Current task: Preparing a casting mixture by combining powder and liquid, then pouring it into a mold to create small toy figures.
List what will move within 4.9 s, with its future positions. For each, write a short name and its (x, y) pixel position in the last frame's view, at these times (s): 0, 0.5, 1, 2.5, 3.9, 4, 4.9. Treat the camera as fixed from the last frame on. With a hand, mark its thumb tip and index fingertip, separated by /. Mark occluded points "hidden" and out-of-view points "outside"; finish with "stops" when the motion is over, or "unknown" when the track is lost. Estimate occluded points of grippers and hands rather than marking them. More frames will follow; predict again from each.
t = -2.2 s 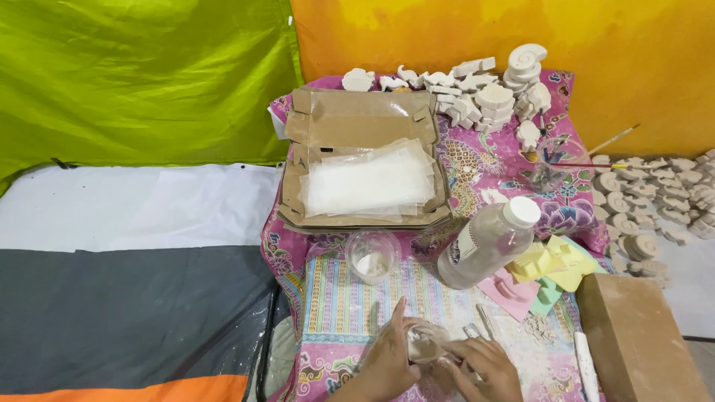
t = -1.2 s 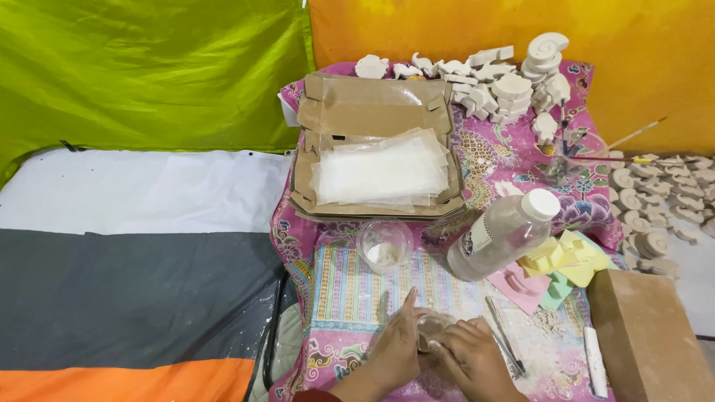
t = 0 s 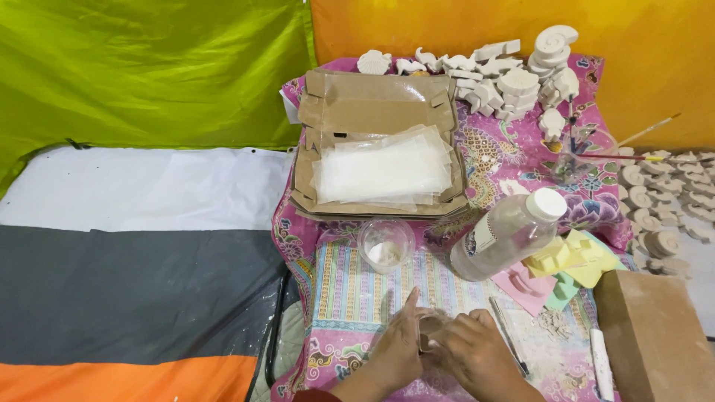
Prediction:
small spoon: (444, 331) (454, 327) (448, 322) (445, 330) (439, 345) (443, 338) (454, 335)
left hand: (441, 360)/(414, 290) (427, 350)/(416, 287) (430, 351)/(416, 287) (420, 350)/(414, 286) (432, 355)/(413, 288) (436, 358)/(416, 293) (430, 345)/(425, 304)
right hand: (439, 349)/(432, 340) (457, 333)/(458, 331) (452, 325)/(449, 322) (448, 337)/(447, 329) (444, 348)/(442, 345) (453, 342)/(451, 337) (454, 342)/(459, 334)

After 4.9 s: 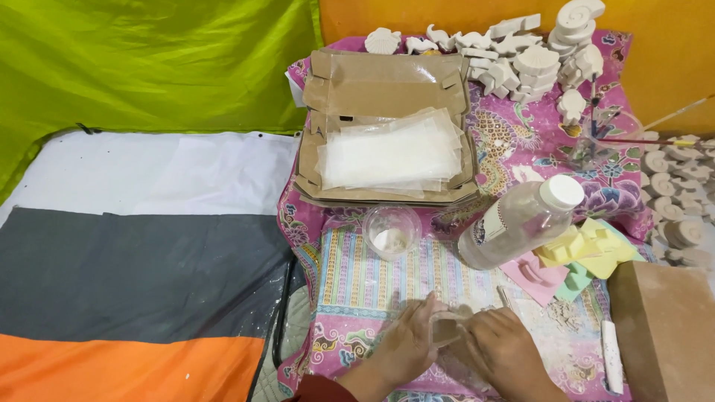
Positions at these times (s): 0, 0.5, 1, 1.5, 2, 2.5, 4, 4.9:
small spoon: (461, 328) (467, 326) (454, 327) (451, 327) (451, 341) (448, 327) (457, 342) (449, 347)
left hand: (436, 337)/(433, 297) (438, 345)/(429, 290) (446, 347)/(426, 287) (446, 350)/(426, 288) (444, 356)/(425, 288) (439, 351)/(423, 288) (433, 351)/(424, 286) (428, 351)/(422, 287)
right hand: (461, 336)/(466, 328) (471, 328)/(470, 327) (454, 327)/(447, 326) (449, 328)/(445, 328) (453, 343)/(452, 344) (453, 334)/(447, 322) (472, 352)/(458, 340) (466, 360)/(451, 348)

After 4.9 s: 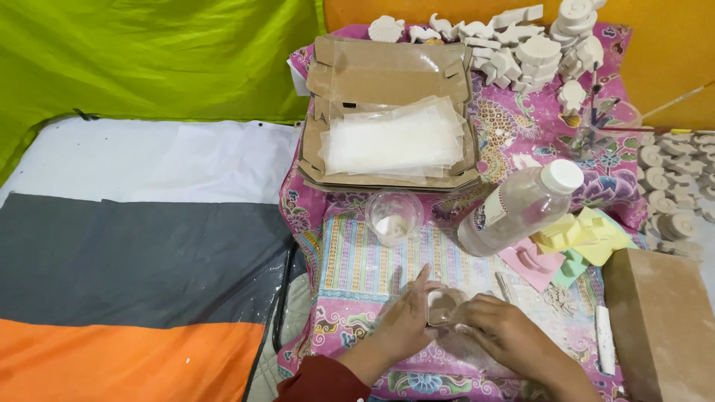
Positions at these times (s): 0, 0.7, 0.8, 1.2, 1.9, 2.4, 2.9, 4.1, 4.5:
small spoon: (451, 320) (453, 312) (453, 311) (454, 306) (456, 291) (454, 297) (446, 319) (463, 307) (459, 306)
left hand: (430, 327)/(425, 265) (442, 326)/(425, 262) (439, 326)/(424, 262) (443, 328)/(423, 261) (443, 326)/(426, 261) (438, 325)/(427, 261) (437, 328)/(425, 260) (447, 331)/(432, 269) (448, 329)/(428, 264)
right hand: (467, 333)/(453, 322) (460, 318)/(448, 309) (458, 321)/(449, 312) (466, 312)/(467, 307) (462, 299)/(465, 295) (464, 306)/(465, 301) (458, 326)/(453, 318) (480, 323)/(467, 299) (537, 274)/(549, 268)

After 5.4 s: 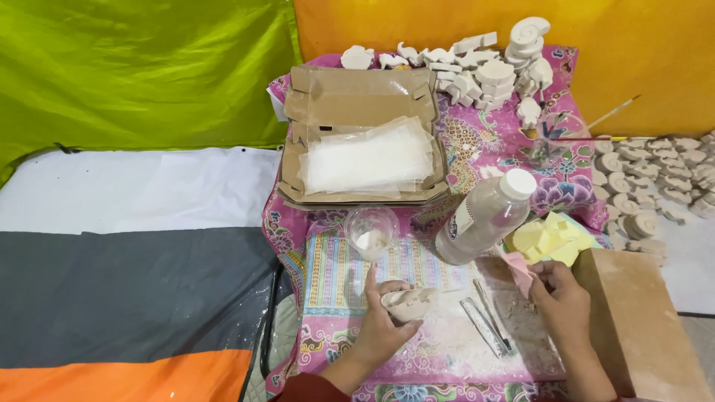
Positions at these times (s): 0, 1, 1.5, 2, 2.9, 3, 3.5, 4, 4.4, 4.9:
small plastic mixing cup: (408, 304) (413, 312) (425, 323) (420, 328) (382, 317) (381, 317) (388, 319) (395, 320) (409, 327) (406, 322)
small spoon: (436, 293) (453, 305) (460, 326) (447, 330) (462, 276) (456, 275) (448, 285) (452, 293) (425, 318) (412, 337)
pink silicone mold: (520, 271) (426, 275) (426, 275) (426, 275) (426, 275) (426, 279) (428, 298) stops
left hand: (418, 321)/(372, 264) (426, 335)/(374, 267) (415, 362)/(412, 286) (404, 317)/(394, 284) (368, 311)/(389, 297) (368, 311)/(390, 298) (374, 314)/(393, 300) (373, 305)/(394, 297) (383, 307)/(407, 301) (376, 304)/(409, 297)
right hand: (531, 281)/(534, 273) (459, 345)/(454, 287) (442, 349)/(440, 310) (433, 349)/(432, 316) (456, 288)/(466, 271) (443, 287)/(456, 267) (450, 292)/(439, 278) (458, 304)/(451, 281) (420, 326)/(414, 310) (426, 353)/(415, 341)

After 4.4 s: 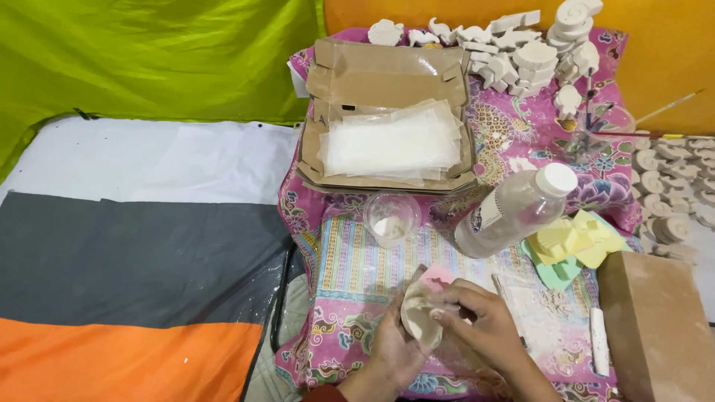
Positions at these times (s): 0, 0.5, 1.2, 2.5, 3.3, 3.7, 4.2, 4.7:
small plastic mixing cup: (421, 316) (418, 311) (421, 316) (428, 314) (430, 314) (436, 312) (404, 293) (406, 280)
small spoon: (439, 309) (425, 328) (429, 316) (443, 311) (435, 323) (451, 321) (466, 294) (463, 293)
left hand: (395, 294)/(420, 289) (388, 291)/(423, 286) (392, 288)/(423, 283) (397, 290)/(429, 285) (401, 290)/(437, 292) (400, 286)/(430, 280) (375, 283)/(395, 271) (379, 282)/(403, 270)
right hand: (434, 316)/(429, 300) (439, 346)/(428, 333) (434, 339)/(433, 324) (446, 316)/(447, 311) (439, 350)/(426, 333) (463, 348)/(456, 331) (501, 303)/(491, 293) (480, 306)/(477, 296)

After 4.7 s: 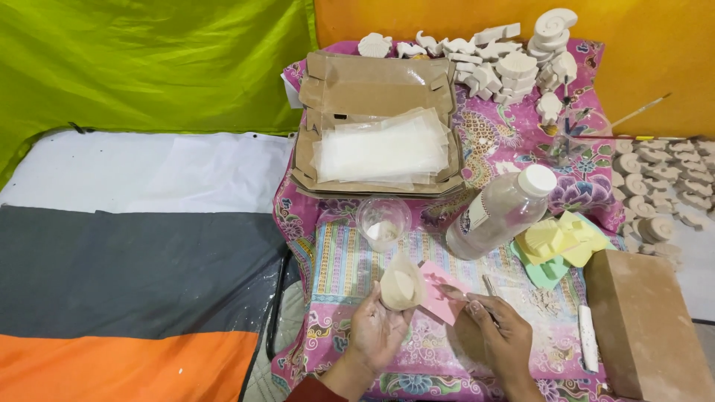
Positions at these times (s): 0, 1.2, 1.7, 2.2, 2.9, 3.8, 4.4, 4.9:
small plastic mixing cup: (401, 283) (406, 273) (416, 276) (441, 276) (462, 278) (415, 269) (427, 294) (423, 298)
small spoon: (456, 295) (454, 299) (456, 300) (459, 304) (459, 305) (456, 295) (445, 299) (426, 307)
left hand: (375, 284)/(398, 273) (389, 277)/(388, 254) (404, 283)/(405, 257) (428, 285)/(426, 256) (446, 288)/(451, 258) (386, 258)/(400, 242) (393, 269)/(421, 263) (395, 266)/(423, 262)
right hand: (473, 308)/(469, 298) (474, 314)/(469, 303) (474, 316)/(468, 304) (473, 318)/(470, 307) (468, 321)/(464, 307) (479, 315)/(476, 302) (445, 321)/(443, 306) (436, 334)/(423, 318)

